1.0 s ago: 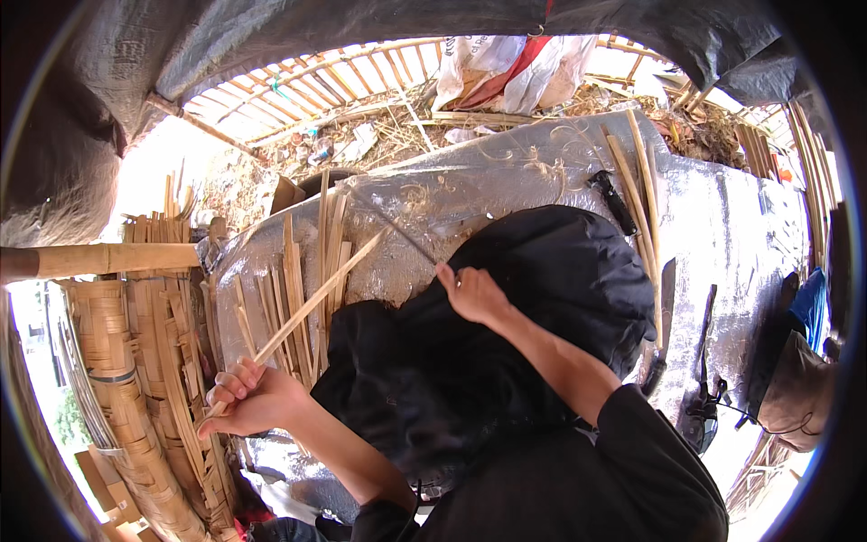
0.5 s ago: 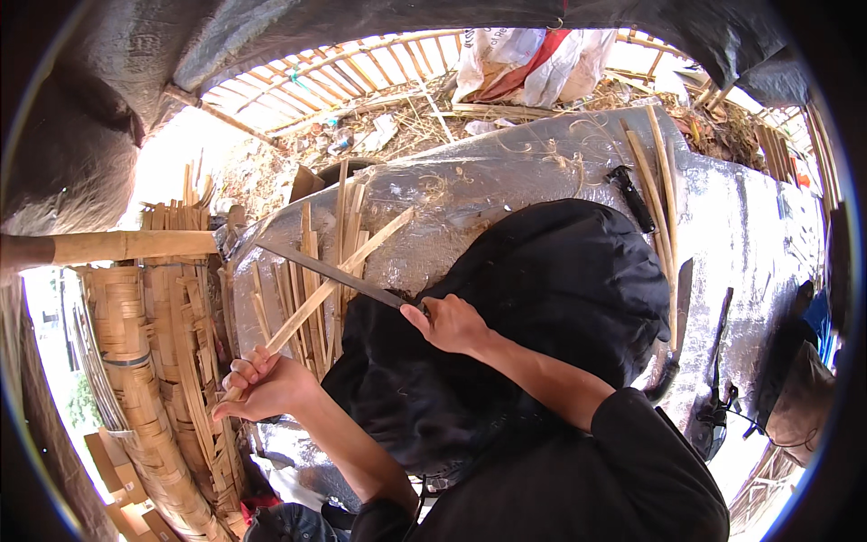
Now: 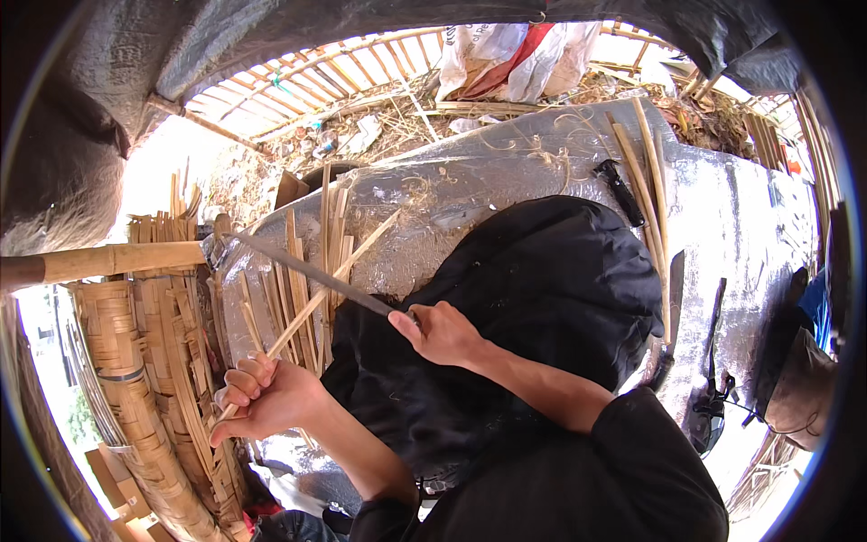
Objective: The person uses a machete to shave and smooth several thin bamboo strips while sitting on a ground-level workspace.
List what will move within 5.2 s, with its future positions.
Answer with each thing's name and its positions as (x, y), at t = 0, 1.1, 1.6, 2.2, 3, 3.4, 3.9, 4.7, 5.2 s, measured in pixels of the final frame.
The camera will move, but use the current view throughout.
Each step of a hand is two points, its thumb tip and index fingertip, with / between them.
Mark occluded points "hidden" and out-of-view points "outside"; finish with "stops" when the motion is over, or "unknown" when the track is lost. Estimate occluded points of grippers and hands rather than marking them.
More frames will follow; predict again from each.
long flat bamboo strip: (318, 298) (313, 305) (321, 311) (333, 292) (324, 299) (334, 303) (335, 293) (315, 296) (305, 303)
dark steel machete: (328, 280) (400, 227) (299, 284) (325, 264) (354, 243) (359, 251) (429, 217) (422, 221) (346, 274)
left hand: (208, 442)/(248, 400) (203, 453)/(254, 410) (216, 455)/(261, 431) (228, 438)/(260, 424) (230, 427)/(253, 422) (244, 436)/(263, 427) (229, 427)/(252, 425) (201, 417)/(233, 419) (177, 439)/(222, 413)
right hand: (402, 305)/(423, 322) (444, 267)/(466, 300) (382, 324)/(423, 344) (430, 277)/(450, 308) (409, 274)/(447, 301) (415, 279)/(452, 301) (453, 244)/(480, 279) (454, 247)/(479, 275) (417, 302)/(458, 325)

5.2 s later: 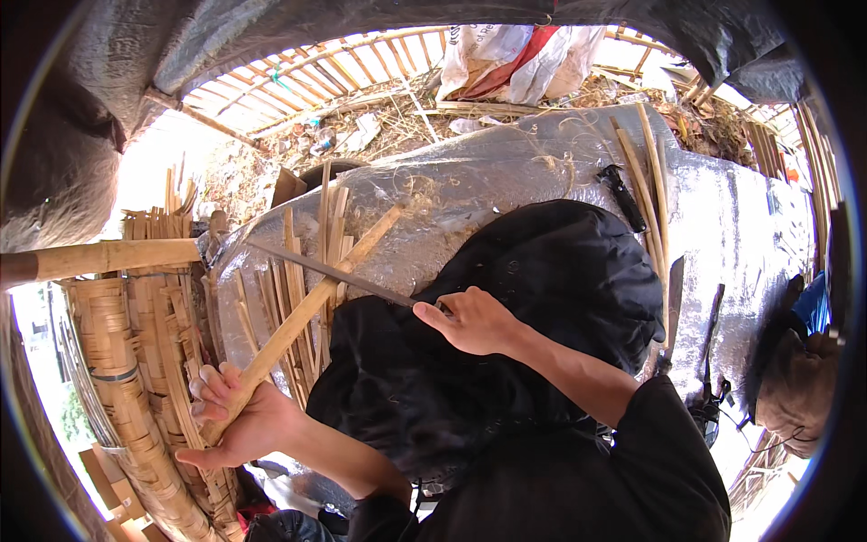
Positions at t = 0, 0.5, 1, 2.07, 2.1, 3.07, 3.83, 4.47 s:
long flat bamboo strip: (306, 309) (315, 314) (334, 321) (325, 306) (327, 302) (321, 294) (316, 336) (341, 325)
dark steel machete: (347, 278) (362, 259) (385, 251) (410, 235) (414, 228) (411, 232) (438, 218) (431, 201)
left hand: (176, 450)/(222, 423) (155, 422)/(197, 405) (174, 441)/(232, 436) (232, 442)/(259, 423) (230, 441)/(257, 421) (218, 434)/(243, 416) (215, 483)/(234, 464) (208, 457)/(214, 446)
right hand: (420, 308)/(460, 330) (429, 308)/(447, 315) (450, 302)/(454, 311) (439, 274)/(464, 292) (444, 274)/(468, 291) (437, 262)/(463, 283) (466, 252)/(482, 289) (460, 226)/(450, 240)

